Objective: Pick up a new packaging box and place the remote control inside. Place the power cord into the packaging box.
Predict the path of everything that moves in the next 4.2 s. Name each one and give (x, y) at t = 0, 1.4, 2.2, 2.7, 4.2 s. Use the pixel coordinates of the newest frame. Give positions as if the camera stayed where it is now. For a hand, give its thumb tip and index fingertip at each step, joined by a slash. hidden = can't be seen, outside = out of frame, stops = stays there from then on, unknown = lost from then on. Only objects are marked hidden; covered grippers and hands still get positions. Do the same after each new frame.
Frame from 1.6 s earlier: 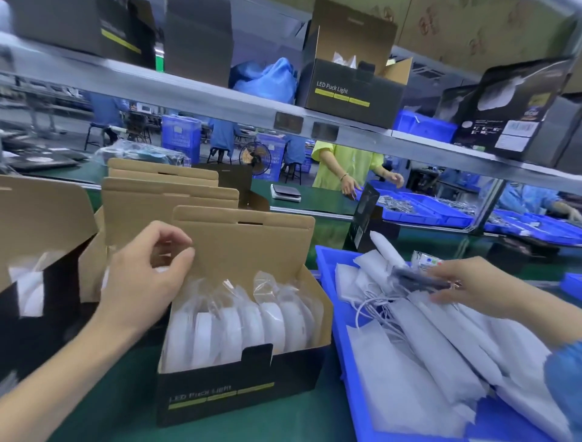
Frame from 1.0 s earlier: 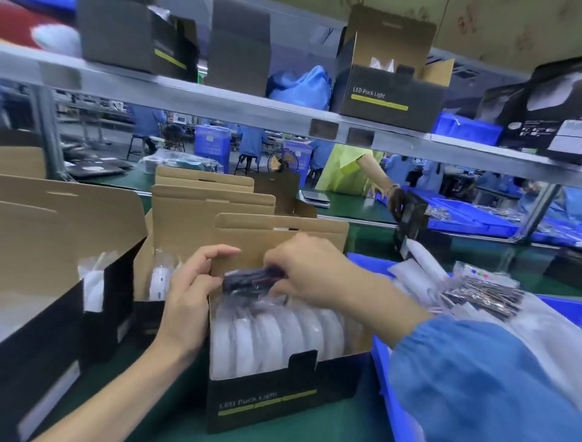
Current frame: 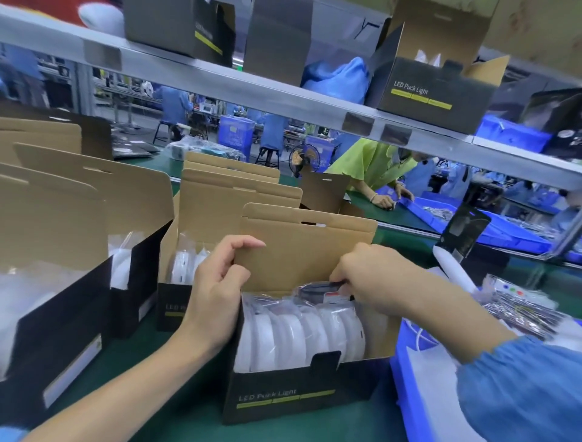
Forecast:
left hand: (243, 272)/(266, 247) (246, 273)/(264, 249) (252, 283)/(274, 260) (249, 282)/(269, 256) (253, 281)/(273, 261)
right hand: (343, 280)/(338, 285) (333, 280)/(341, 291) (284, 294)/(263, 294) (275, 294)/(257, 293) (552, 373)/(543, 356)

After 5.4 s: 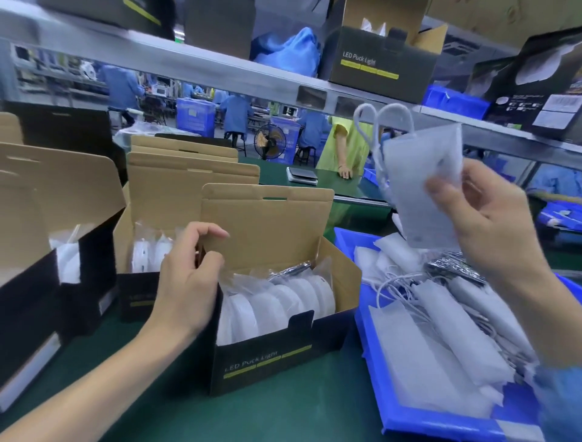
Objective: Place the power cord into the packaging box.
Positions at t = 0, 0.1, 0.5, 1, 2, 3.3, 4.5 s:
white power cord in sleeve: (420, 182) (332, 206) (281, 288) (265, 301) (272, 307) (272, 300) (277, 317)
left hand: (214, 258)/(229, 237) (215, 255)/(224, 239) (209, 250)/(211, 233) (262, 295)/(262, 271) (281, 303)/(237, 269) (218, 300)/(228, 338) (256, 320)/(270, 303)
right hand: (432, 176)/(427, 172) (345, 209)/(335, 195) (307, 284)/(294, 283) (301, 299)/(299, 298) (302, 314)/(311, 316) (294, 289)/(279, 285) (301, 333)/(292, 317)

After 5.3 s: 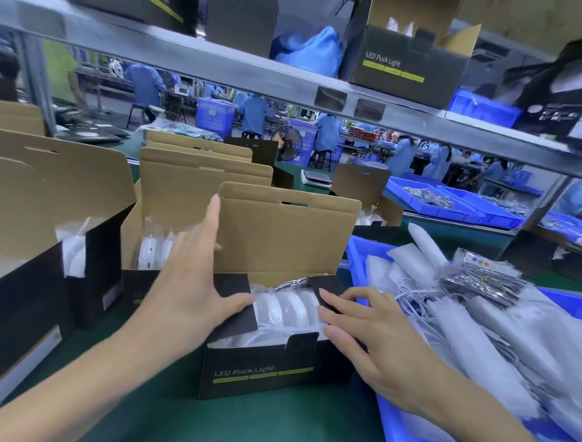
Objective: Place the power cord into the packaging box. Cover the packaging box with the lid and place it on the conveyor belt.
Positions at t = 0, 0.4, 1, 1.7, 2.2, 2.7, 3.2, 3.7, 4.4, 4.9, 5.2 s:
black LED puck light box: (277, 328) (284, 336) (289, 334) (285, 339) (286, 336) (287, 335) (280, 330) (281, 330) stops
left hand: (259, 300)/(216, 191) (253, 308)/(241, 297) (259, 317)/(261, 286) (254, 326)/(279, 306) (267, 348)/(278, 310) (267, 339)/(281, 312) (264, 331)/(279, 312) (262, 331)/(278, 311) (265, 327)/(279, 312) (267, 332)/(282, 321) (267, 329)/(284, 319)
right hand: (329, 326)/(316, 320) (358, 319)/(365, 293) (337, 306)/(318, 277) (341, 332)/(320, 291) (341, 329)/(318, 292) (333, 363)/(312, 301) (303, 337)/(311, 319) (312, 329)/(306, 319) (309, 329)/(307, 322) (305, 376)/(272, 287) (296, 358)/(266, 287)

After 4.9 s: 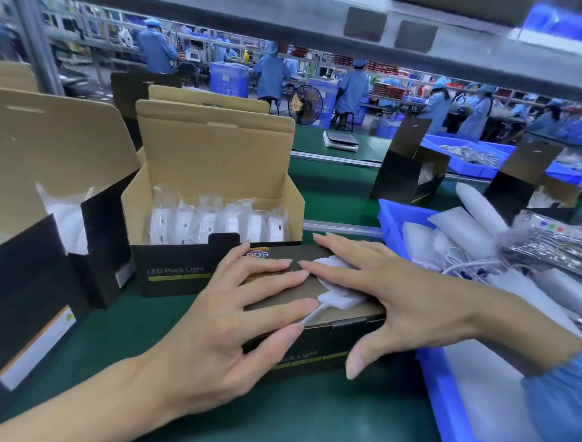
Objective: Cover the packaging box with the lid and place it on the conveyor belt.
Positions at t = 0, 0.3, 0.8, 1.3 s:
black LED puck light box: (314, 310) (318, 311) (450, 123) hidden
left hand: (297, 315)/(314, 301) (298, 313)/(316, 299) (283, 305)/(296, 273) unknown
right hand: (344, 366)/(301, 261) (332, 343)/(293, 261) (462, 131)/(454, 55) unknown

